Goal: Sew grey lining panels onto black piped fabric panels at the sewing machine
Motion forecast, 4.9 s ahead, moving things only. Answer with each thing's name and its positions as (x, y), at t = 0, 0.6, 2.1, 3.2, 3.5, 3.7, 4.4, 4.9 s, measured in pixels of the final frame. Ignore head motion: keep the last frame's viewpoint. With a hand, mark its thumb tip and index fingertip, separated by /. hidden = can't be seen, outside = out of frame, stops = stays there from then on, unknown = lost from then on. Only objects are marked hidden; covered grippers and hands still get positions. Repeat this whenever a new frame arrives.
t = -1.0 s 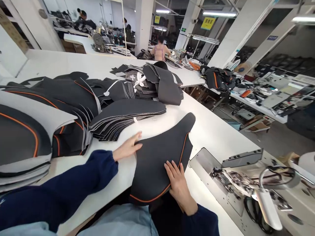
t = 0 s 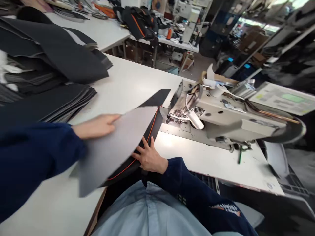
black panel with orange piping: (145, 125) (137, 127) (142, 121) (145, 119) (146, 116) (146, 113) (148, 108) (147, 104)
grey lining panel with black face: (76, 134) (155, 161) (160, 145) (165, 132) (168, 125) (169, 123) (170, 116) (170, 111)
right hand: (138, 166)/(130, 154) (138, 170)/(139, 163) (149, 161)/(148, 158) (153, 162)/(153, 155) (153, 161)/(152, 152) (154, 158)/(152, 150) (155, 152)/(153, 146) (154, 149)/(152, 144)

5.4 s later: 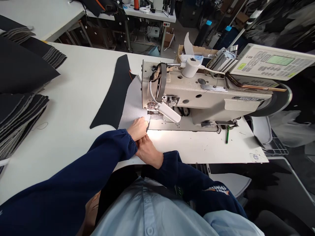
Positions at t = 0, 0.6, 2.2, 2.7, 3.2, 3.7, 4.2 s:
black panel with orange piping: (113, 100) (113, 96) (106, 101) (105, 101) stops
grey lining panel with black face: (132, 107) (132, 103) (127, 97) (127, 99) (125, 97) stops
left hand: (144, 127)/(145, 128) (142, 127)/(144, 129) (139, 125)/(144, 124) (150, 127)/(150, 132) (141, 129)/(147, 128) (140, 128)/(146, 125) (141, 128)/(146, 125)
right hand: (135, 146)/(134, 140) (137, 140)/(136, 139) (133, 137)/(132, 131) unknown

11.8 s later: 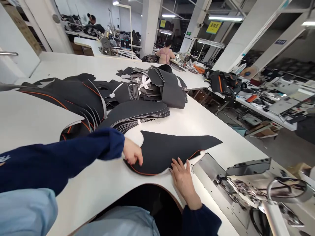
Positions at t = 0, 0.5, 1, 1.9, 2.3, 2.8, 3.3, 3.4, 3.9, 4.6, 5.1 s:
black panel with orange piping: (167, 149) (165, 157) (184, 151) (176, 151) (178, 151) (183, 154) (183, 155) (183, 154) (187, 152) (193, 149) (197, 147)
grey lining panel with black face: (133, 110) (147, 109) (163, 174) (175, 190) (180, 192) (188, 194) (197, 181) (198, 178) (205, 178) (209, 174) (213, 170)
left hand: (136, 157)/(145, 161) (143, 106)/(144, 104) (180, 161)/(188, 155) (203, 179)/(208, 178) (208, 181)/(212, 180) (215, 193)/(219, 183) (202, 190)/(205, 189) (203, 191)/(204, 189) (205, 195)/(205, 191) (205, 193)/(206, 192) (204, 188)/(207, 188)
right hand: (172, 170)/(170, 166) (167, 186)/(164, 167) (162, 194)/(167, 177) (168, 193)/(168, 184) (173, 196)/(173, 188) (183, 202)/(181, 194) (181, 212)/(183, 198) (181, 212)/(184, 199) (189, 208)/(190, 199) (189, 202)/(189, 193) (186, 199)/(188, 192)

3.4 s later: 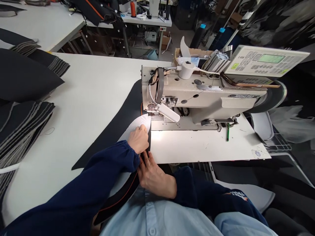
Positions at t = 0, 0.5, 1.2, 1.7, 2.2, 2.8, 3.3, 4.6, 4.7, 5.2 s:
black panel with orange piping: (116, 128) (119, 122) (119, 114) (120, 109) (119, 105) (116, 100) (114, 99) (111, 100) (110, 101) (106, 104)
grey lining panel with black face: (127, 141) (133, 133) (134, 125) (133, 119) (132, 115) (133, 108) (133, 104) (132, 100) (132, 101) (128, 100)
left hand: (143, 138)/(145, 135) (147, 138)/(148, 134) (146, 137)/(148, 134) (144, 135)/(147, 131) (143, 133)/(146, 129) (143, 129)/(146, 127) (143, 129)/(146, 131) (136, 134)/(141, 133) (138, 133)/(142, 133) (143, 128)/(146, 125)
right hand: (139, 173)/(136, 161) (144, 160)/(142, 153) (143, 156)/(139, 150) (140, 157)/(138, 151) (139, 153)/(137, 146) (134, 149)/(134, 145) (138, 146)/(138, 146) (145, 136)/(142, 133) (146, 135)/(143, 132) (149, 133)/(147, 131)

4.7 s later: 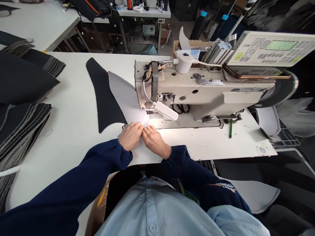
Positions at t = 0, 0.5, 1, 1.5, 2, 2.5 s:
black panel with orange piping: (106, 100) (101, 104) (100, 103) (98, 102) (98, 97) (96, 99)
grey lining panel with black face: (127, 100) (123, 99) (122, 98) (120, 96) (120, 92) (123, 95)
left hand: (136, 132)/(140, 132) (141, 127)/(144, 123) (142, 129)/(145, 127) (144, 125)/(146, 120) (145, 117)/(146, 112) (146, 118)/(147, 118)
right hand: (145, 134)/(141, 131) (147, 132)/(145, 129) (148, 130)/(145, 130) (149, 127)/(146, 126) (150, 127)/(147, 125) (152, 126)/(148, 125)

